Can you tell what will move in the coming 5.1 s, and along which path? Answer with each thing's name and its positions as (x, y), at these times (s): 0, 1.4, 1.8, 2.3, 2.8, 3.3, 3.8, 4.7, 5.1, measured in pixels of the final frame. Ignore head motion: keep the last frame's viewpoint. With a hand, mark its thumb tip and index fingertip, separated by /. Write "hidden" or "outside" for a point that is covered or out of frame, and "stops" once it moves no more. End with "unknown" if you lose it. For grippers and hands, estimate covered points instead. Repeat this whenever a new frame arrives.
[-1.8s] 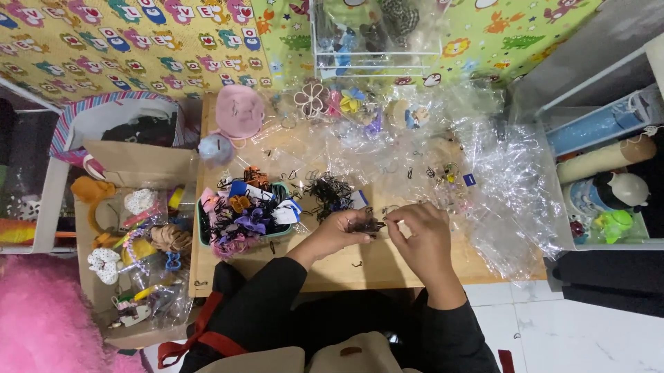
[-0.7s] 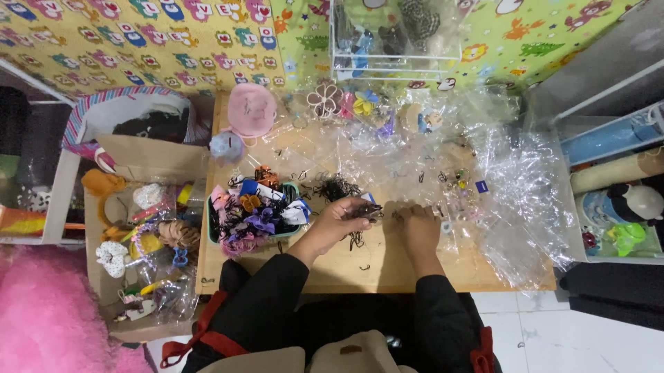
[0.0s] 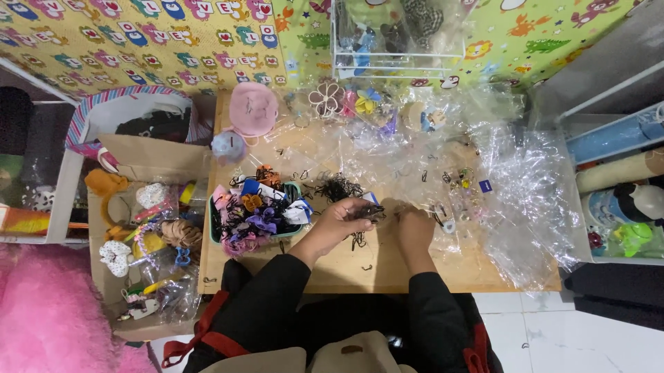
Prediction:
small clear bag of black hair elastics: (368, 212) (378, 232) (377, 228) (375, 235) (375, 235) (375, 233) (359, 209) stops
left hand: (369, 225)/(369, 204) (382, 245)/(386, 226) (383, 242)/(384, 219) (382, 252)/(390, 231) (381, 250)/(390, 231) (382, 246)/(388, 227) (365, 223)/(367, 199) stops
right hand: (397, 218)/(405, 219) (400, 229)/(397, 227) (386, 236)/(397, 227) (386, 237)/(391, 237) (382, 244)/(388, 236) (391, 235)/(391, 231) (370, 267)/(372, 258) (365, 248)/(366, 239) (362, 238)/(363, 231)

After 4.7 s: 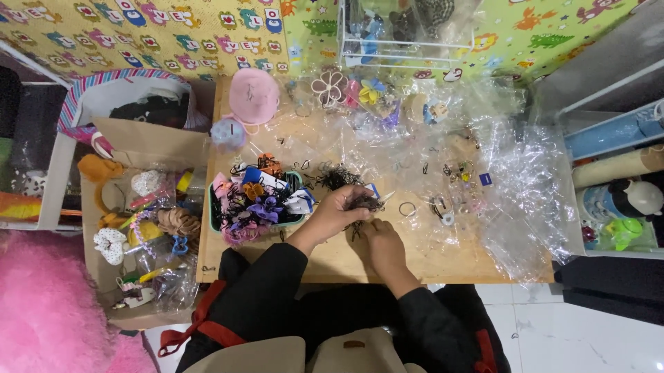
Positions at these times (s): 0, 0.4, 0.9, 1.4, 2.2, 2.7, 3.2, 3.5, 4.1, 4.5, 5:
small clear bag of black hair elastics: (362, 202) (361, 202) (361, 202) (365, 207) (371, 233) (374, 235) (377, 230) (361, 198) (352, 189) stops
few black hair elastics: hidden hidden (365, 226) (415, 215) (406, 228) (390, 231) hidden hidden hidden hidden hidden
left hand: (368, 214)/(371, 192) (368, 215)/(371, 192) (365, 213)/(368, 191) (369, 220)/(373, 198) (374, 245)/(383, 226) (377, 247)/(385, 234) (379, 243)/(385, 225) (369, 216)/(367, 192) (358, 200)/(356, 183) (360, 202)/(356, 185) (356, 196)/(353, 180)
right hand: (363, 241)/(365, 231) (360, 230)/(362, 223) (365, 226)/(365, 220) (419, 219)/(419, 215) (413, 232)/(413, 234) (399, 234)/(396, 233) (413, 222)/(409, 221) (409, 216)/(410, 210) (343, 225)/(351, 212) (347, 220)/(350, 212) (371, 201)/(371, 200)

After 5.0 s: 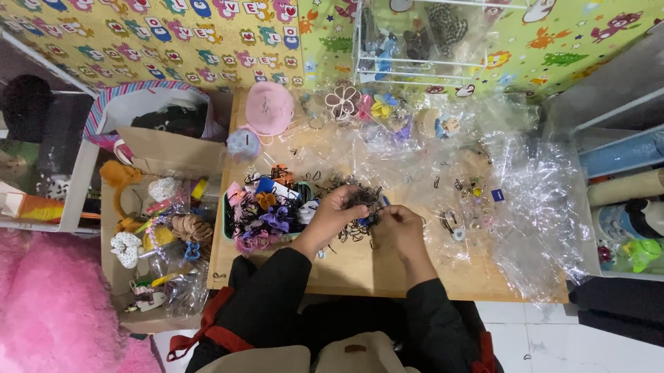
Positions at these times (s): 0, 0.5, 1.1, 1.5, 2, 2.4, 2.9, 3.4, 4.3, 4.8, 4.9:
small clear bag of black hair elastics: (362, 198) (373, 213) (381, 234) (380, 232) (383, 230) (380, 231) (383, 234) (384, 232) (386, 234) (372, 213) (366, 205)
small clump of black hair elastics: (376, 217) (435, 216) (409, 222) (396, 224) (398, 225) hidden hidden hidden hidden hidden hidden
left hand: (366, 208)/(363, 192) (377, 226)/(377, 207) (383, 245)/(391, 227) (383, 245)/(389, 228) (386, 247)/(392, 228) (387, 246)/(392, 224) (384, 248)/(393, 229) (386, 244)/(395, 227) (388, 248)/(397, 230) (372, 223)/(377, 203) (365, 215)/(368, 193)
right hand: (381, 213)/(380, 212) (434, 219)/(438, 216) (410, 226)/(414, 224) (403, 229)/(404, 228) (409, 229)/(405, 225) (386, 243)/(392, 233) (389, 247)/(395, 236) (397, 238)/(407, 243) (398, 242)/(406, 243) (429, 219)/(430, 218) (417, 218)/(419, 214)

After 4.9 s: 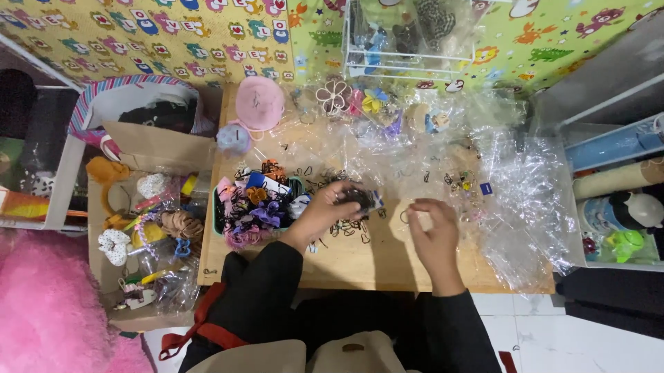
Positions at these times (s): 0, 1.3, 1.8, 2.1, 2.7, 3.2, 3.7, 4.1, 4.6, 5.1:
small clear bag of black hair elastics: (358, 199) (323, 213) (321, 212) (329, 211) (369, 237) (380, 245) (381, 243) (383, 241) (381, 244) (379, 245)
small clump of black hair elastics: hidden hidden hidden (369, 203) (425, 207) (402, 223) (386, 236) hidden hidden hidden
left hand: (357, 208)/(360, 187) (326, 221)/(325, 200) (326, 220)/(324, 198) (334, 220)/(332, 199) (372, 245)/(372, 225) (383, 254)/(386, 233) (383, 252)/(387, 231) (385, 253)/(387, 233) stops
right hand: (409, 211)/(411, 207) (348, 213)/(353, 206) (347, 209)/(349, 208) (367, 197)/(368, 197) (430, 206)/(434, 209) (407, 225)/(406, 220) (396, 239)/(393, 237) (397, 235)/(395, 232) (382, 258)/(385, 245) (381, 255)/(377, 240)

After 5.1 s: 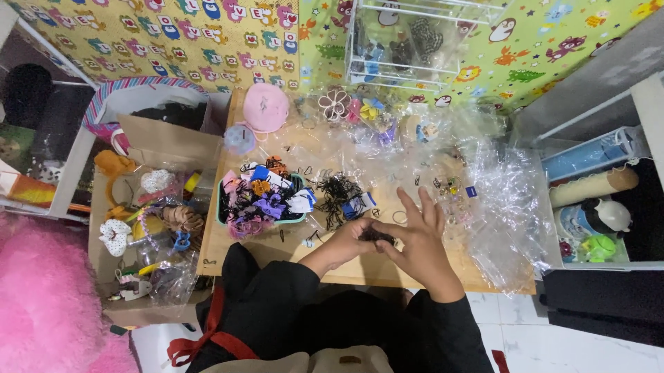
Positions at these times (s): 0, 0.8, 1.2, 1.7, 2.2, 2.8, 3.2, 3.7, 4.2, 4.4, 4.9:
small clear bag of black hair elastics: (376, 236) (374, 231) (378, 235) (361, 205) (362, 209) (365, 212) (361, 207) (371, 225) (371, 231) (369, 234) (368, 237)
left hand: (384, 246)/(384, 227) (379, 244)/(385, 224) (383, 245)/(388, 226) (366, 213)/(364, 196) (364, 214)/(364, 199) (367, 218)/(367, 204) (363, 216)/(361, 195) (372, 237)/(378, 212) (375, 248)/(378, 221) (373, 252)/(377, 227) (376, 254)/(381, 234)
right hand: (378, 244)/(374, 230) (382, 242)/(390, 241) (384, 236)/(404, 238) (375, 220)/(382, 211) (377, 222)/(375, 225) (384, 208)/(384, 210) (375, 221)/(379, 216) (371, 232)/(385, 218) (380, 225)/(387, 231) (377, 230)/(384, 234) (369, 243)/(382, 243)

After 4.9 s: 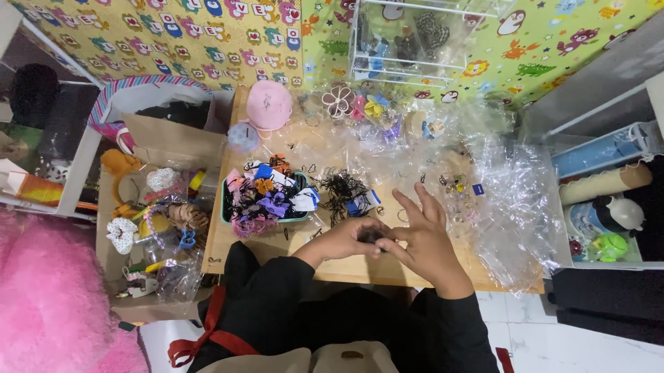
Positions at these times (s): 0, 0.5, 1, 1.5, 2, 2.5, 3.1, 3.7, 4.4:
small clear bag of black hair elastics: (372, 235) (372, 231) (316, 173) (321, 181) (322, 182) (325, 188) (365, 229) (382, 236) (384, 235)
small clump of black hair elastics: hidden hidden hidden hidden hidden (365, 187) (408, 202) (403, 219) hidden
left hand: (381, 252)/(386, 232) (379, 246)/(385, 224) (325, 182)/(320, 160) (326, 188)/(324, 170) (325, 188)/(325, 171) (332, 192)/(331, 173) (369, 241)/(377, 221) (385, 251)/(394, 231) (385, 249)/(394, 233)
right hand: (374, 242)/(387, 241) (384, 229)/(395, 229) (366, 217)/(372, 205) (338, 207)/(345, 192) (346, 199)/(346, 197) (364, 188)/(367, 183) (408, 200)/(414, 193) (405, 224)/(404, 217) (402, 230)/(398, 228)

